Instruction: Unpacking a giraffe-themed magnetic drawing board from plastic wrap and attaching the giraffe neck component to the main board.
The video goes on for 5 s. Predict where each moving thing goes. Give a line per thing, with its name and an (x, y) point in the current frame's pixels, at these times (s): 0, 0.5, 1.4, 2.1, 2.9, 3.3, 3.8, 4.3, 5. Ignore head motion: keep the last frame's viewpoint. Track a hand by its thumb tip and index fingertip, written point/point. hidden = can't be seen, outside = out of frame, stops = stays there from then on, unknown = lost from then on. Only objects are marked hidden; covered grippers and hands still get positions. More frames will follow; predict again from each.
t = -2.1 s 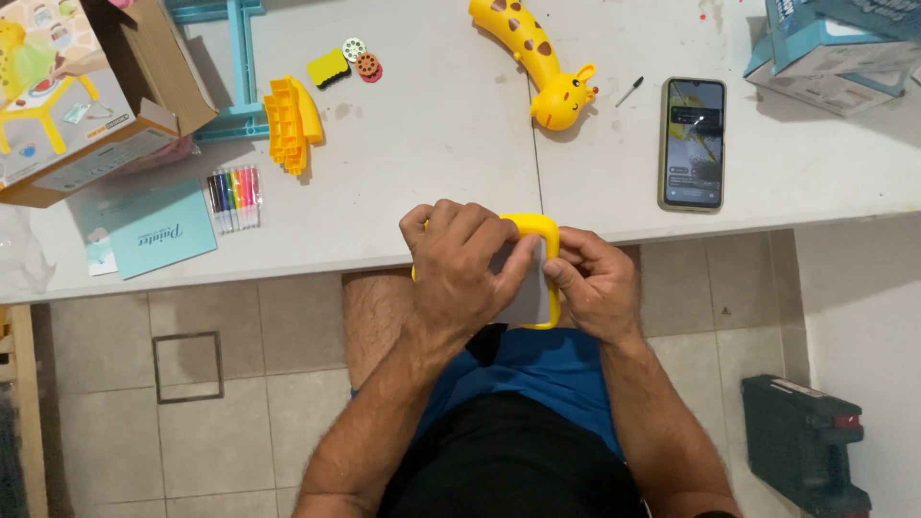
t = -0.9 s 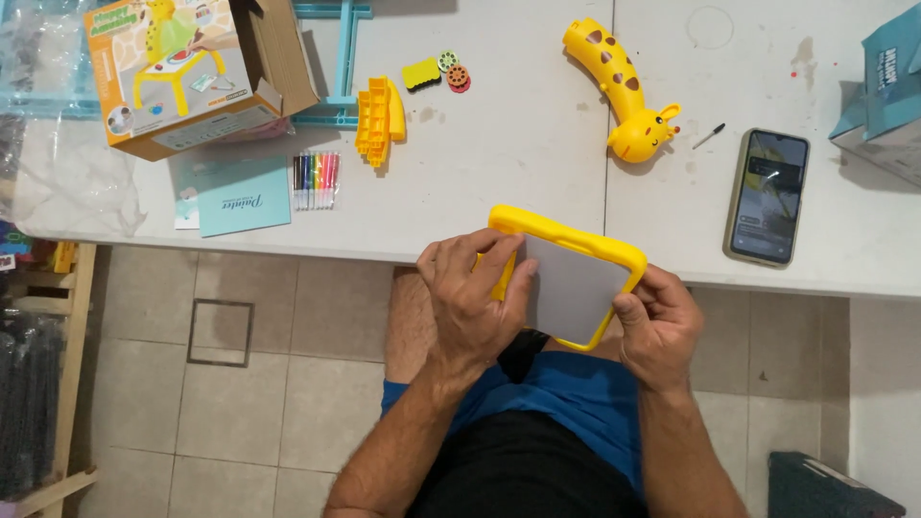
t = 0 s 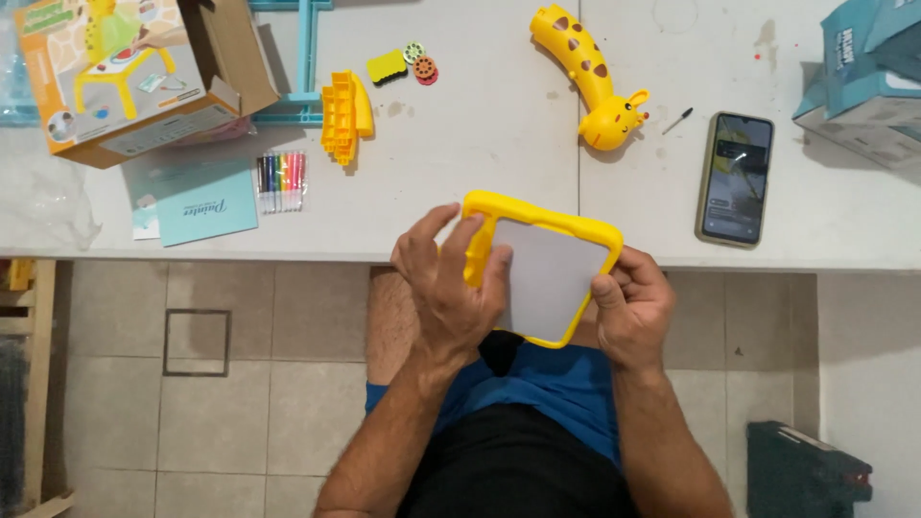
yellow drawing board with white surface: (535, 268) (545, 237) (485, 214) (476, 181) (479, 176) (490, 174) (494, 175) (492, 174) (484, 167)
left hand: (508, 251)/(482, 219) (497, 298)/(458, 228) (439, 250)/(406, 193) (405, 179)/(402, 146) (411, 176)/(416, 150) (404, 180)/(424, 159) (401, 181)/(419, 158) (401, 178)/(419, 152) (406, 174)/(410, 142)
right hand: (603, 276)/(607, 248) (628, 249)/(625, 229) (591, 247)/(595, 204) (543, 250)/(555, 192) (542, 236)/(554, 188) (559, 228)/(571, 180) (556, 233)/(571, 184) (552, 235)/(571, 186) (553, 228)/(564, 180)

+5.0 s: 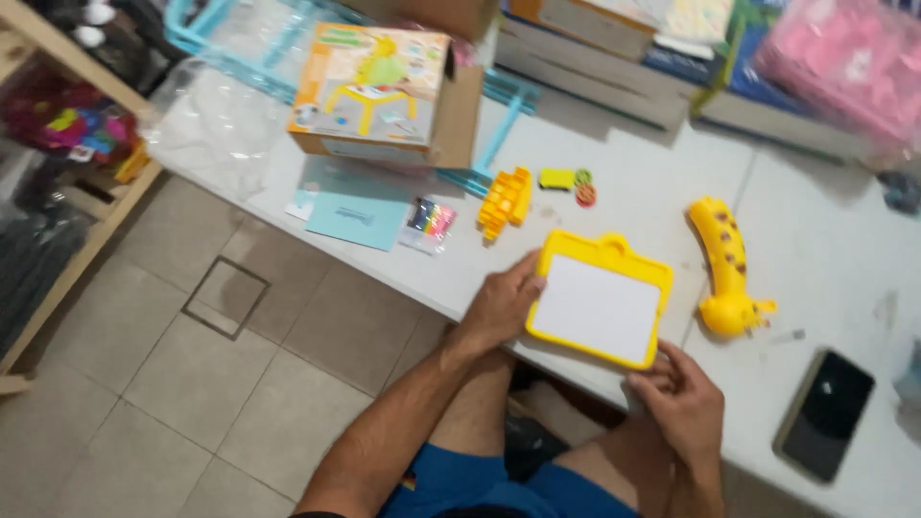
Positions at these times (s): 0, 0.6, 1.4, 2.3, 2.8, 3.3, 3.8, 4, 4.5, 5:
curved yellow plastic leg: (502, 203) (502, 203) (502, 203) (502, 203) (502, 203) (502, 203) (502, 203) (511, 200) (629, 416) (675, 385)
left hand: (543, 279)/(551, 252) (547, 272)/(550, 249) (546, 266)/(548, 254) (541, 273)/(550, 247) (537, 278)/(546, 251) (541, 274)/(546, 256) (514, 230)/(501, 193) (510, 220)/(505, 196) (600, 411)/(613, 396) (616, 273)/(602, 228)
right hand: (633, 380)/(659, 342) (627, 383)/(657, 342) (629, 381)/(665, 346) (630, 374)/(665, 340) (632, 378)/(668, 343) (625, 378)/(665, 345) (644, 363)/(685, 347) (647, 365)/(683, 348) (619, 423)/(623, 393) (666, 387)/(682, 384)

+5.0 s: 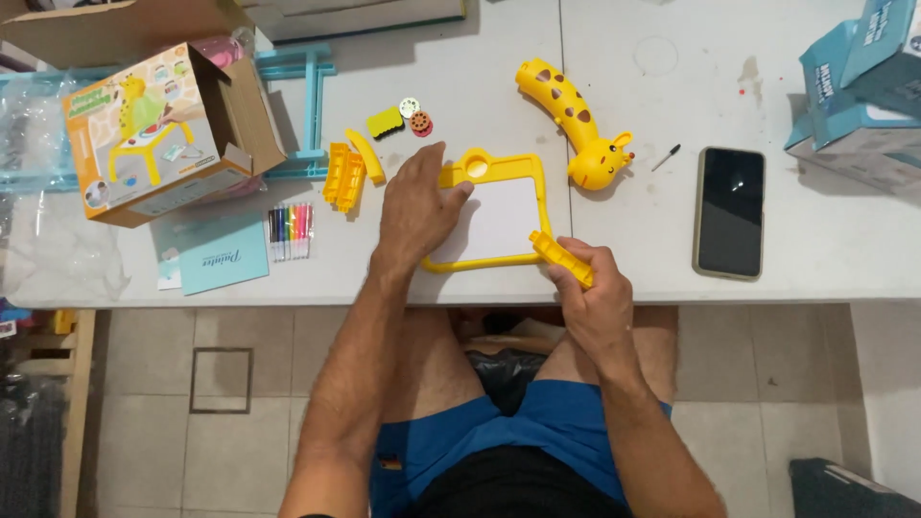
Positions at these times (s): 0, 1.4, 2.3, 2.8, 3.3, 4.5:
yellow drawing board with white surface: (486, 213) (450, 285) (490, 360) (468, 330) (416, 321) (451, 281)
curved yellow plastic leg: (563, 259) (610, 237) (530, 289) (664, 271) outside (489, 314)
left hand: (469, 185)/(440, 149) (436, 326)/(435, 292) (444, 349)/(469, 296) (413, 298)/(433, 283) (401, 339)/(404, 305) (436, 312)/(436, 278)
right hand: (550, 266)/(569, 254) (616, 247)/(607, 234) (511, 291)/(516, 271) (615, 271)/(629, 264) outside (458, 327)/(476, 286)

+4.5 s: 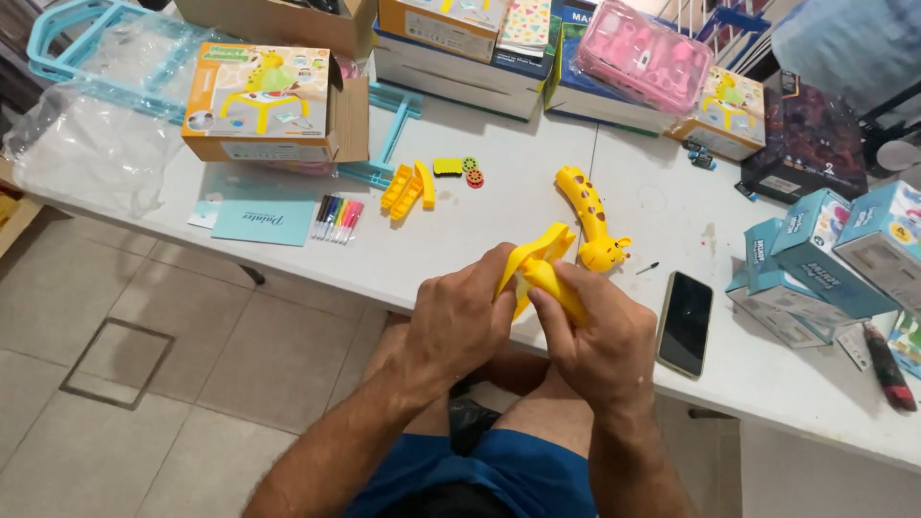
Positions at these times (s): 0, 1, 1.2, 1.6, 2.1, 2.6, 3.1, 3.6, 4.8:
yellow drawing board with white surface: (532, 262) (552, 249) (500, 248) (520, 251) (515, 234) (522, 234) (512, 237) (518, 244) (535, 257)
curved yellow plastic leg: (558, 291) (580, 296) (581, 300) (579, 297) (562, 290) (569, 290) (561, 291) (569, 297) (645, 255)
curved yellow plastic leg: (426, 184) (426, 184) (426, 184) (426, 184) (424, 178) (423, 191) (448, 299) (531, 345) (580, 241)
left hand: (514, 280)/(518, 258) (522, 280)/(543, 260) (543, 289)/(558, 258) (482, 247)/(470, 216) (445, 215)/(429, 195) (428, 213)/(424, 205) (460, 315)/(455, 307) (502, 360)/(503, 324) (561, 203)/(550, 197)
right hand: (531, 294)/(554, 268) (552, 296)/(576, 263) (560, 303)/(587, 250) (561, 298)/(574, 268) (545, 297)/(559, 264) (552, 291)/(560, 268) (545, 296)/(574, 262) (524, 345)/(523, 326) (568, 241)/(586, 230)

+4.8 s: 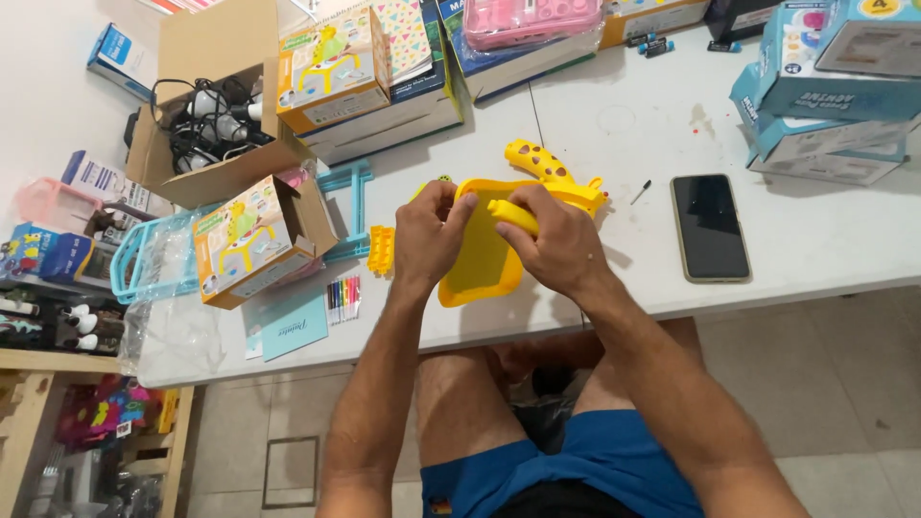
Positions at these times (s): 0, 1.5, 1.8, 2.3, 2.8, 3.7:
yellow drawing board with white surface: (484, 252) (477, 257) (478, 256) (494, 282) (492, 275) (499, 281)
curved yellow plastic leg: (578, 196) (549, 192) (546, 193) (583, 200) (563, 196) (602, 201)
curved yellow plastic leg: (515, 216) (496, 226) (488, 227) (507, 228) stops
left hand: (473, 195)/(468, 193) (481, 234)/(473, 222) (482, 235)/(476, 223) (476, 233)/(473, 214) (482, 236)/(475, 211) (477, 241)/(474, 216)
right hand: (502, 223)/(514, 203) (490, 237)/(494, 212) (494, 238)/(493, 219) (501, 235)/(505, 212) (502, 223)/(501, 218) (503, 217)/(503, 216)

